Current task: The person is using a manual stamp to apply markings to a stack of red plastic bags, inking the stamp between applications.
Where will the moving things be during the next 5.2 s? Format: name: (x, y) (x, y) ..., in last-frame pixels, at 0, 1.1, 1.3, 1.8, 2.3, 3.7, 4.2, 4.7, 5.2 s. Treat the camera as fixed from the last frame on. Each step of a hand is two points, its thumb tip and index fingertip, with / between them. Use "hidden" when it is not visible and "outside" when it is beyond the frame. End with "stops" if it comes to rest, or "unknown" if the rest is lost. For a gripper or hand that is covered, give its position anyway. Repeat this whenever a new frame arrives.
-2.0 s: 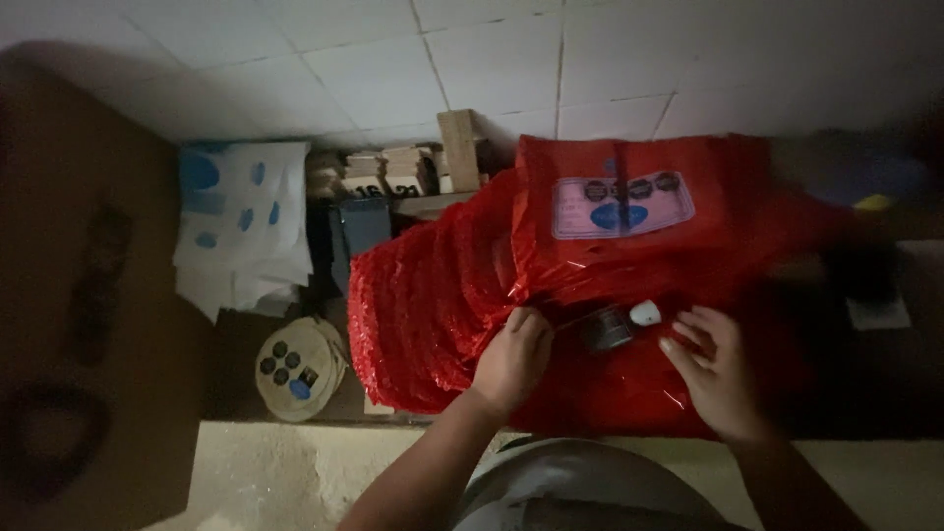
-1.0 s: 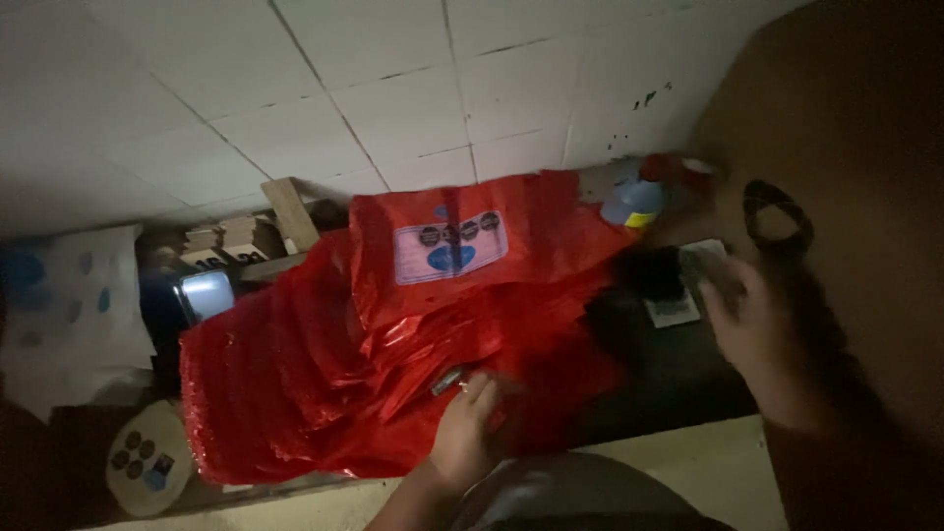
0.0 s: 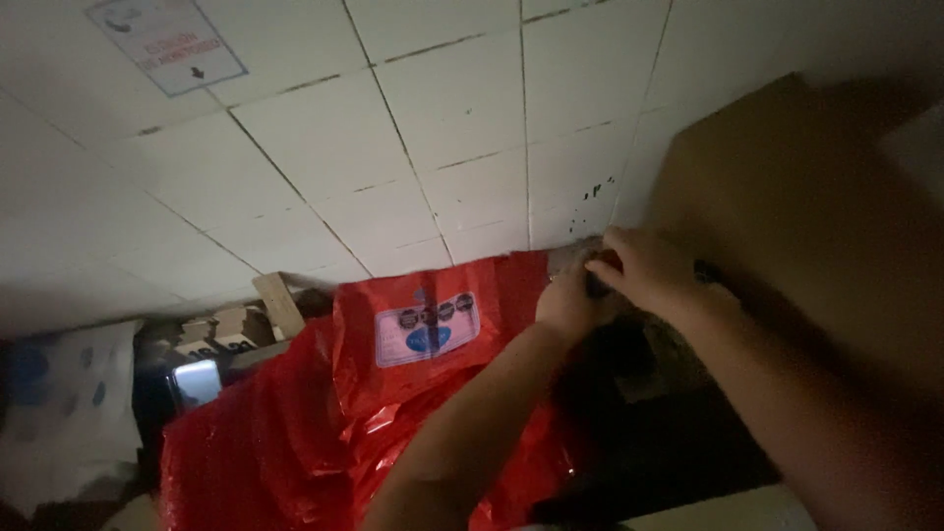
red bottle cap with applicator stick: (606, 261) (608, 261) (621, 242) (677, 210) (685, 224) (686, 216) (649, 235) (667, 231) (655, 232)
right hand: (587, 258)/(613, 264) (607, 266)/(589, 240) (615, 248)/(604, 225) (678, 223)/(663, 219) (689, 237)/(667, 215) (695, 232)/(676, 217) (657, 250)/(639, 224) (674, 249)/(654, 215) (664, 248)/(642, 221)

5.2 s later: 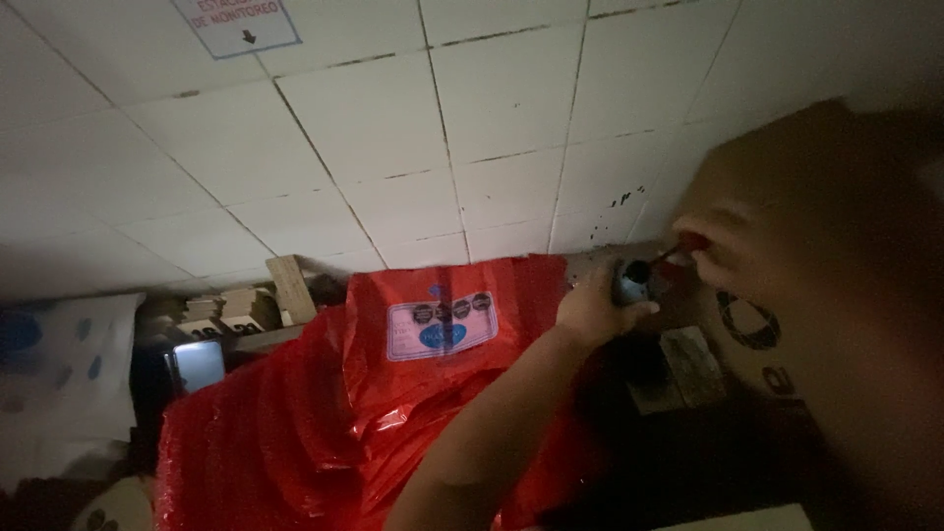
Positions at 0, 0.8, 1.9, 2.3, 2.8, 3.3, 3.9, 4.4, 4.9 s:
red bottle cap with applicator stick: (689, 242) (735, 234) (694, 346) (696, 345) (683, 349) (682, 347) (686, 348) (709, 331) (695, 238)
right hand: (701, 258)/(681, 229) (733, 251)/(720, 240) (695, 363)/(679, 332) (704, 362)/(687, 330) (696, 367)/(674, 335) (696, 371)/(675, 338) (698, 366)/(682, 334) (716, 350)/(707, 330) (697, 259)/(690, 226)

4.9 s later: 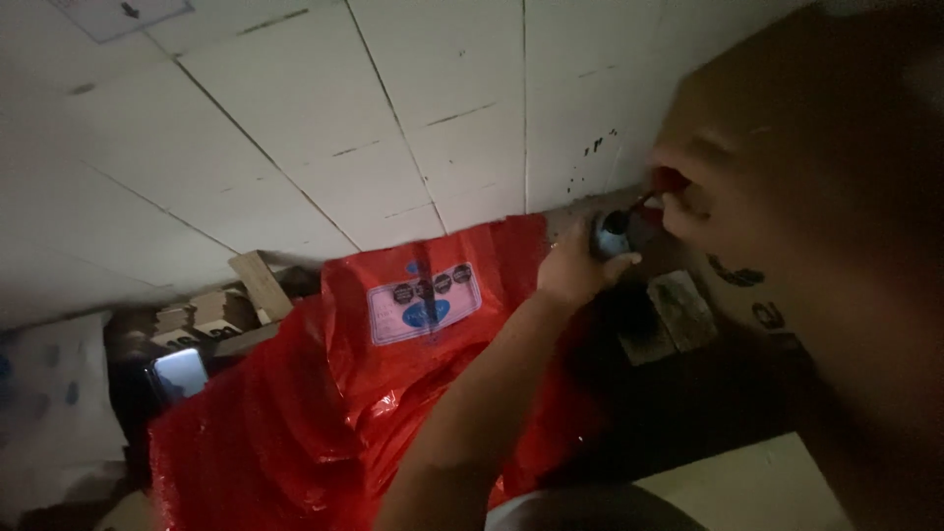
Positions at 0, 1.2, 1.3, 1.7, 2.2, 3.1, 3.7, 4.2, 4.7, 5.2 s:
gray hand stamp with white and red handle: hidden hidden hidden hidden hidden hidden (435, 430) (435, 430) (433, 416) (617, 363)
red bottle cap with applicator stick: (665, 180) (609, 222) (610, 225) (610, 223) (613, 221) (611, 218) hidden hidden hidden (606, 228)
left hand: (640, 259)/(598, 214) (624, 263)/(597, 220) (627, 265)/(602, 221) (626, 261)/(603, 218) (628, 261)/(600, 218) (634, 261)/(601, 216) (633, 277)/(595, 218) (420, 507)/(422, 487) (374, 463)/(376, 426) (385, 460)/(376, 415)
right hand: (669, 203)/(659, 168) (612, 228)/(609, 223) (607, 229)/(608, 227) (658, 243)/(600, 216) (661, 259)/(609, 218) (598, 229)/(617, 224) (596, 220)/(627, 222) (507, 437)/(501, 429) (428, 408)/(457, 407) (624, 374)/(633, 332)

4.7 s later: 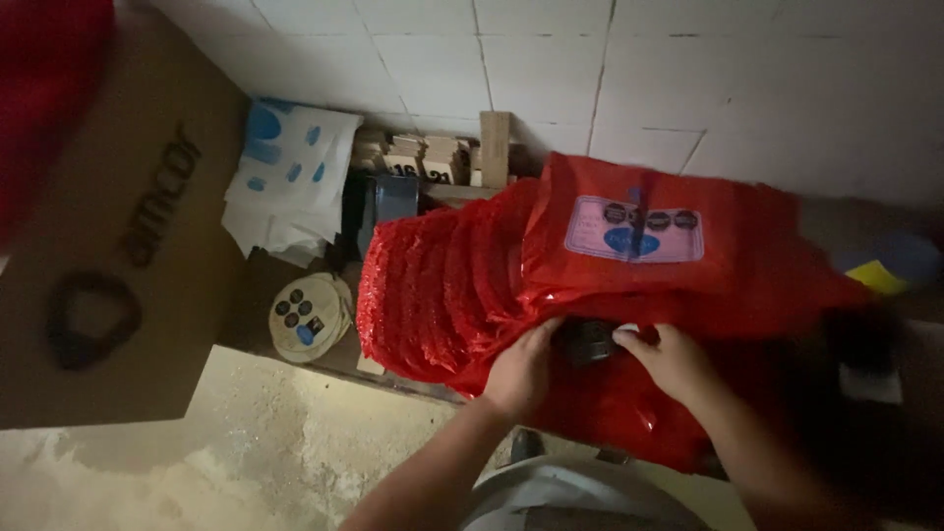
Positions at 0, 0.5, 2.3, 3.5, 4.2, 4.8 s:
gray hand stamp with white and red handle: (599, 341) (865, 388) (832, 356) (630, 307) (661, 307) (629, 379)
stack of red plastic bags: (568, 298) (565, 290) (579, 301) (549, 296) (548, 299) (541, 292)
left hand: (534, 352)/(548, 323) (547, 355)/(561, 314) (545, 337)/(565, 307) (532, 351)/(547, 326) (527, 352)/(532, 346) (531, 340)/(533, 330)
right hand: (616, 331)/(634, 345) (890, 402)/(925, 367) (875, 351)/(892, 335) (652, 289)/(673, 271) (687, 294)/(693, 280) (658, 360)/(643, 335)

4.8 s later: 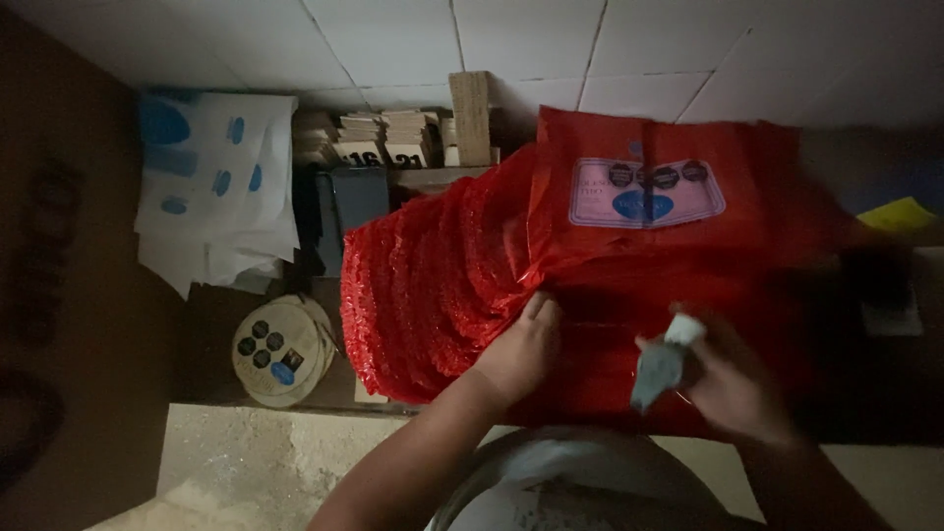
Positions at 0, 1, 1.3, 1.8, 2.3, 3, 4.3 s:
gray hand stamp with white and red handle: (665, 358) (632, 321) (602, 310) (676, 289) (683, 299) (643, 347) (722, 345)
left hand: (553, 336)/(550, 322) (539, 291)/(529, 285) (532, 291)/(518, 293) (542, 301)/(564, 283) (562, 323)/(568, 314) (559, 302)/(569, 273) (564, 324)/(568, 309)
right hand: (703, 339)/(679, 312) (638, 338)/(652, 294) (600, 326)/(607, 291) (718, 275)/(722, 249) (728, 278)/(731, 247) (658, 363)/(667, 314) (759, 351)/(788, 314)

